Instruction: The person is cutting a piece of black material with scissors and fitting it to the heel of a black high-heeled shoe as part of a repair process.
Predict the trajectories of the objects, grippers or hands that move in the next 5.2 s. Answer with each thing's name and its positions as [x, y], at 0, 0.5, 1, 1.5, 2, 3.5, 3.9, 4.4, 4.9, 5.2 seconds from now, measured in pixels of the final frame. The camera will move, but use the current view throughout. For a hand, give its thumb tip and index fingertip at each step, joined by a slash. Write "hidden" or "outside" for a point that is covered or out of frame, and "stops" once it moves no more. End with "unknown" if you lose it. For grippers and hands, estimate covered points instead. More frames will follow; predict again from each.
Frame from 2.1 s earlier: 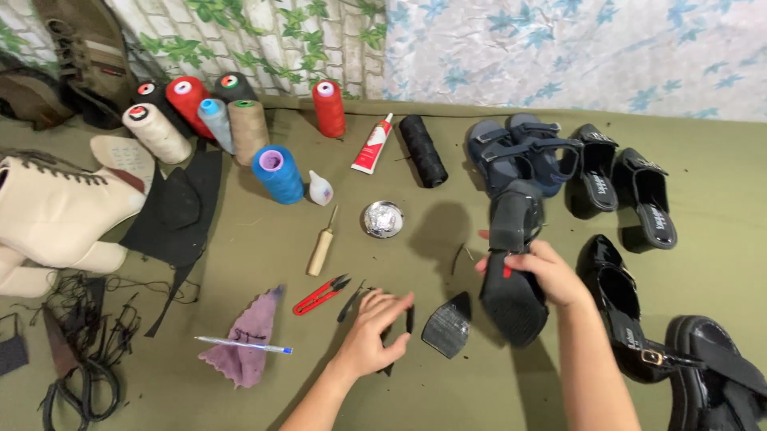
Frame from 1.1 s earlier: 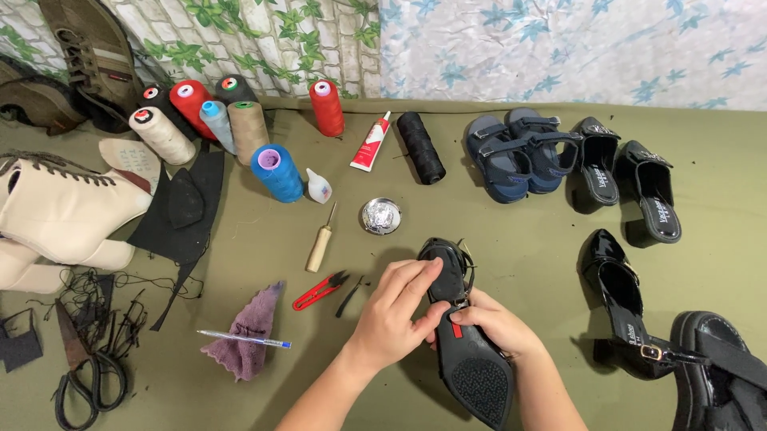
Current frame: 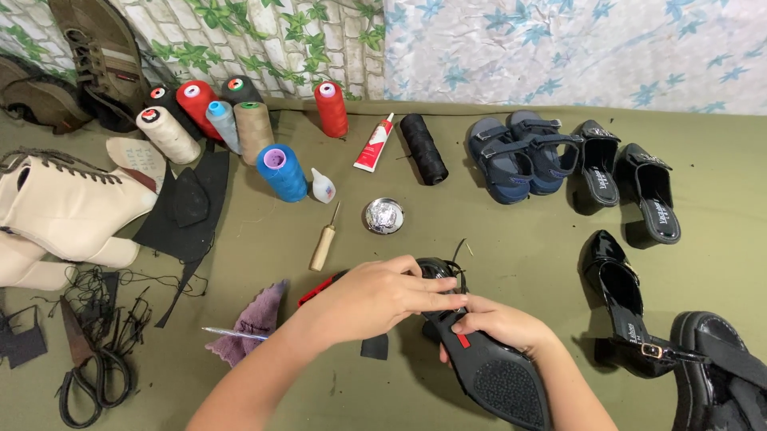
black high-heeled shoe with red sole label: [471, 345] [472, 350] [471, 352] [471, 352] [471, 351] [507, 226] [501, 224] [497, 236] [507, 199] [513, 264]
small rounded black rubber heel piece: [435, 299] [429, 312] [424, 321] [425, 315] [427, 316] [387, 289] [364, 280] stops
black rubber scrap with cutout: [25, 345] [25, 345] [25, 345] [25, 345] [25, 345] [25, 345] [25, 345] [15, 343] outside [213, 277]
left hand: [406, 295]/[462, 301] [405, 316]/[451, 290] [403, 320]/[444, 313] [403, 333]/[446, 288] [419, 331]/[445, 295] [372, 301]/[375, 278] [322, 323]/[328, 294] [38, 343]/outside outside [208, 301]/[193, 272]
right hand: [456, 330]/[431, 333] [455, 338]/[443, 342] [452, 341]/[429, 335] [453, 339]/[443, 338] [455, 338]/[439, 334] [508, 244]/[508, 221] [510, 242]/[510, 215] [500, 261]/[503, 218] [516, 234]/[523, 230] [515, 265]/[508, 255]

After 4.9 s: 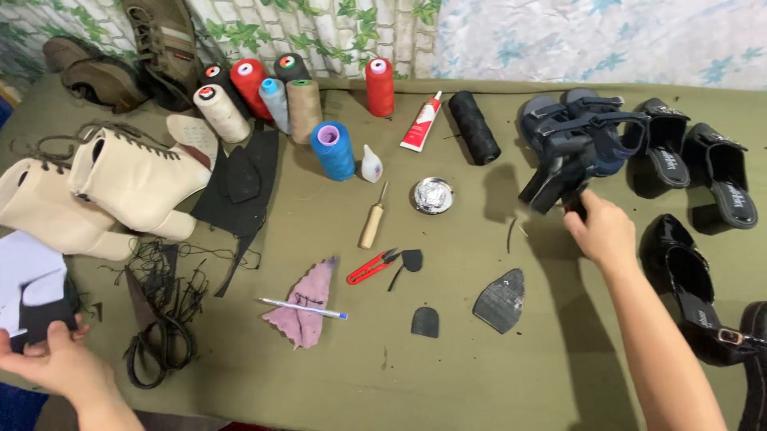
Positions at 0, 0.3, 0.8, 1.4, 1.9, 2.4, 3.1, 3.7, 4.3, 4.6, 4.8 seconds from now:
black high-heeled shoe with red sole label: [563, 180] [577, 244] [564, 322] [583, 297] [573, 273] [586, 250] [558, 229] [546, 238] [568, 201] [566, 194] [569, 192]
black rubber scrap with cutout: [48, 318] [276, 249] [541, 243] [576, 222] [558, 212] [546, 205] [493, 184] [465, 195] [515, 216] [522, 219] [523, 221]
left hand: [60, 328]/[12, 331] [272, 272]/[258, 243] [527, 264]/[517, 213] [559, 240]/[562, 203] [543, 237]/[537, 192] [527, 216]/[523, 198] [478, 204]/[468, 185] [480, 211]/[472, 192] [521, 223]/[520, 218] [530, 229]/[518, 217] [532, 232]/[515, 218]
right hand: [572, 216]/[580, 212] [578, 245]/[571, 235] [561, 308]/[550, 273] [578, 278]/[564, 258] [570, 253]/[546, 218] [581, 235]/[564, 218] [557, 220]/[561, 194] [554, 223]/[625, 167] [545, 232]/[583, 176] [555, 237]/[581, 180] [556, 241]/[581, 180]

